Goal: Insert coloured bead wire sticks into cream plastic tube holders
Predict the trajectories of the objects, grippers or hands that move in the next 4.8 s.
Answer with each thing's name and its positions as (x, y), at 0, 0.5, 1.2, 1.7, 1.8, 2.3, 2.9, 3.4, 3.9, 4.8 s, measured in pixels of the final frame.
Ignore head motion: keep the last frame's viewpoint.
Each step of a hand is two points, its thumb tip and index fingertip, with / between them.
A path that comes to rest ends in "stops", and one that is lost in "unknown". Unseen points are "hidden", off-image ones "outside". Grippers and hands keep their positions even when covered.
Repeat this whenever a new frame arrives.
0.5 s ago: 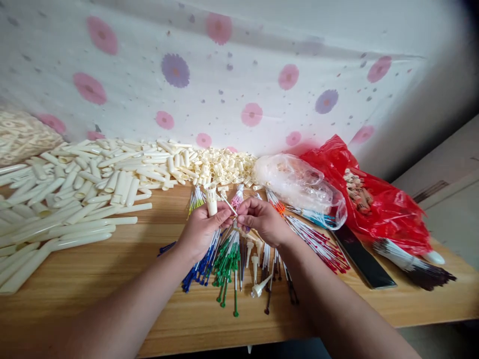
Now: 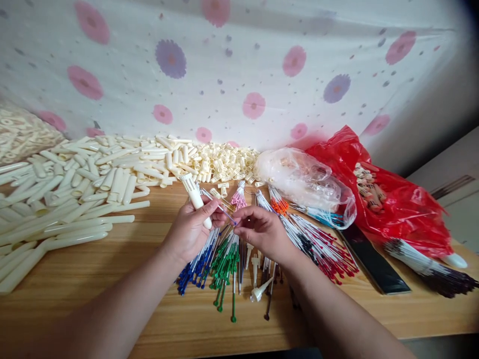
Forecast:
cream plastic tube holder: (197, 198) (211, 206) (225, 232) (226, 232) (225, 232) (230, 218) (233, 218) (229, 214) (227, 205) (217, 203)
purple-tipped stick: (223, 211) (249, 206) (259, 237) (252, 235) (252, 235) (240, 219) (237, 220) hidden hidden hidden
orange-tipped stick: hidden hidden hidden hidden hidden hidden hidden hidden (284, 200) (259, 191)
left hand: (222, 204)/(214, 204) (233, 218)/(228, 222) (240, 231)/(234, 238) (236, 228)/(235, 235) (237, 229)/(234, 236) (235, 225)/(235, 215) (234, 223)/(233, 214) (230, 218)/(228, 209) (224, 211)/(223, 210) (229, 214)/(228, 210)
right hand: (234, 232)/(234, 219) (277, 224)/(276, 218) (289, 257)/(286, 256) (267, 250)/(264, 247) (266, 249)/(263, 246) (258, 227)/(247, 221) (254, 222)/(252, 226) (253, 214)/(246, 215) (296, 208)/(291, 208) (269, 202)/(267, 200)

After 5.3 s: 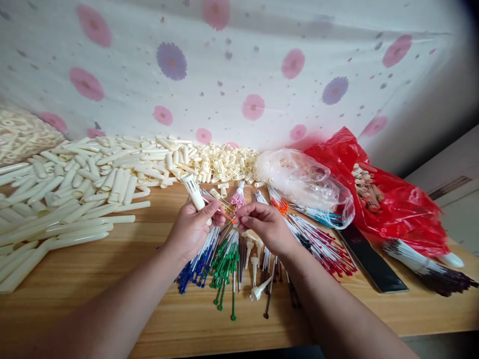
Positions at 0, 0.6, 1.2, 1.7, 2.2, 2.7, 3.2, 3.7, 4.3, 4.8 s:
cream plastic tube holder: (197, 197) (199, 198) (224, 226) (224, 226) (231, 218) (232, 215) (229, 208) (216, 197) stops
orange-tipped stick: (224, 213) (226, 225) (266, 232) (252, 229) (239, 220) (237, 216) hidden hidden hidden hidden
left hand: (222, 203)/(216, 204) (222, 205)/(217, 209) (238, 223)/(236, 227) (236, 223)/(235, 227) (232, 225)/(239, 211) (229, 217)/(229, 206) (223, 212)/(224, 203) (214, 203)/(216, 198) stops
right hand: (241, 217)/(238, 214) (235, 232)/(225, 226) (305, 253)/(303, 250) (265, 246)/(260, 239) (251, 222)/(253, 224) (253, 216)/(249, 220) (261, 208)/(254, 205) (319, 219)/(316, 221) (318, 219)/(321, 218) (324, 212)/(322, 212)

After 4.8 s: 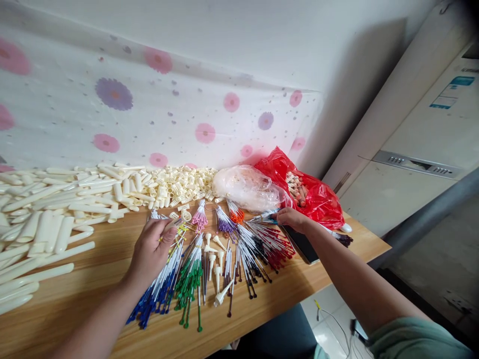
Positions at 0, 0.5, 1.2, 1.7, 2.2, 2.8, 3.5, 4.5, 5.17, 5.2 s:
cream plastic tube holder: (176, 221) (173, 221) (173, 224) (170, 221) (169, 221) (151, 239) (150, 233) (172, 243) (185, 250) (185, 249)
light blue-tipped stick: (263, 215) (258, 213) (258, 213) (260, 221) (266, 223) (202, 204) (186, 241) (225, 227) (204, 250) (204, 250)
left hand: (175, 228)/(177, 224) (172, 227)/(175, 222) (172, 228)/(173, 225) (170, 226)/(171, 227) (170, 224)/(170, 228) (177, 229)/(175, 231) (181, 233)/(178, 235) (192, 240)/(190, 243) (199, 246)/(195, 251) (199, 246)/(195, 250)
right hand: (271, 215)/(270, 216) (261, 211)/(261, 209) (270, 214)/(269, 216) (272, 220)/(263, 221) (283, 218)/(268, 220) (209, 208)/(208, 206) (196, 247)/(192, 241) (241, 228)/(240, 228) (213, 258)/(206, 257) (213, 258)/(206, 257)

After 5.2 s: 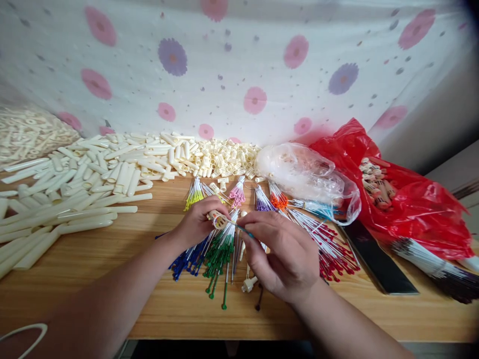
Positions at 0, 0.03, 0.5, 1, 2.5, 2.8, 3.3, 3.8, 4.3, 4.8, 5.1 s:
cream plastic tube holder: (218, 219) (218, 219) (225, 211) (226, 212) (182, 170) (184, 172) (190, 176) (208, 200) (203, 202) (212, 213) (213, 218)
light blue-tipped stick: (238, 227) (238, 227) (242, 211) (231, 214) hidden hidden hidden hidden hidden hidden hidden
dark blue-tipped stick: hidden hidden hidden hidden hidden hidden (210, 212) (226, 206) (225, 217) (230, 218) (224, 220)
left hand: (232, 219)/(228, 224) (232, 219)/(228, 223) (224, 214)/(230, 204) (226, 217)/(228, 207) (180, 172)/(188, 184) (183, 173)/(191, 186) (191, 178)/(195, 189) (226, 212)/(225, 215) (225, 213)/(225, 219) (222, 209)/(219, 214) (225, 214)/(222, 220)
right hand: (248, 240)/(239, 237) (248, 239)/(240, 237) (254, 217)/(246, 218) (246, 217)/(241, 218) (222, 220)/(222, 223) (217, 215)/(217, 218) (213, 218)/(216, 222) (225, 210)/(228, 209) (229, 211)/(227, 211) (261, 242)/(246, 235) (244, 237)/(228, 229)

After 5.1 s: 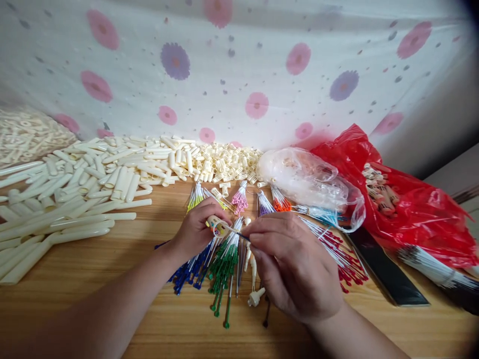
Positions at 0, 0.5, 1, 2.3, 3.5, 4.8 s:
cream plastic tube holder: (218, 226) (224, 219) (225, 214) (234, 224) (221, 216) (224, 230)
dark blue-tipped stick: (237, 233) (230, 221) (229, 215) hidden hidden hidden
green-tipped stick: hidden hidden hidden (228, 252) (241, 226) (260, 238)
left hand: (231, 222)/(228, 228) (227, 228)/(232, 213) (225, 223)/(223, 209) (231, 239)/(230, 239) (242, 233)/(236, 239) (237, 229)/(234, 231)
right hand: (258, 252)/(244, 246) (244, 225)/(236, 223) (243, 220)/(239, 222) (236, 247)/(230, 250) (240, 231)/(247, 228) (277, 251)/(273, 247)

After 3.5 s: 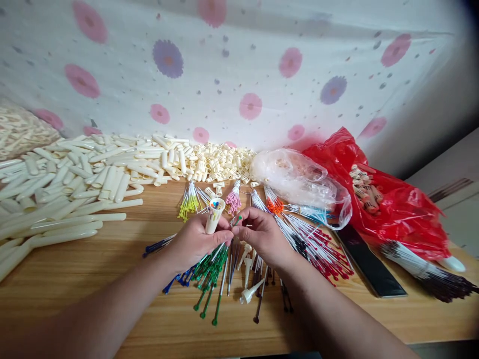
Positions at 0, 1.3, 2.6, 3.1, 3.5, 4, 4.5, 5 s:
cream plastic tube holder: (214, 216) (217, 230) (224, 220) (223, 217) (198, 196) (205, 211) (207, 216) (216, 221)
green-tipped stick: (234, 225) (250, 237) (230, 223) hidden hidden hidden hidden hidden
metal tweezers: (232, 264) (232, 264) (232, 264) (232, 264) (232, 264) (233, 269) (284, 218) (259, 231)
left hand: (234, 232)/(229, 239) (229, 228)/(227, 231) (223, 223)/(225, 215) (215, 218)/(224, 220) (207, 205)/(209, 204) (217, 211)/(212, 217) (220, 216)/(215, 221) (227, 225)/(223, 227)
right hand: (232, 231)/(239, 227) (266, 249)/(262, 245) (245, 226)/(241, 227) (264, 223)/(259, 219) (283, 201)/(279, 200) (239, 258)/(239, 261) (264, 228)/(273, 225) (256, 236)/(259, 231)

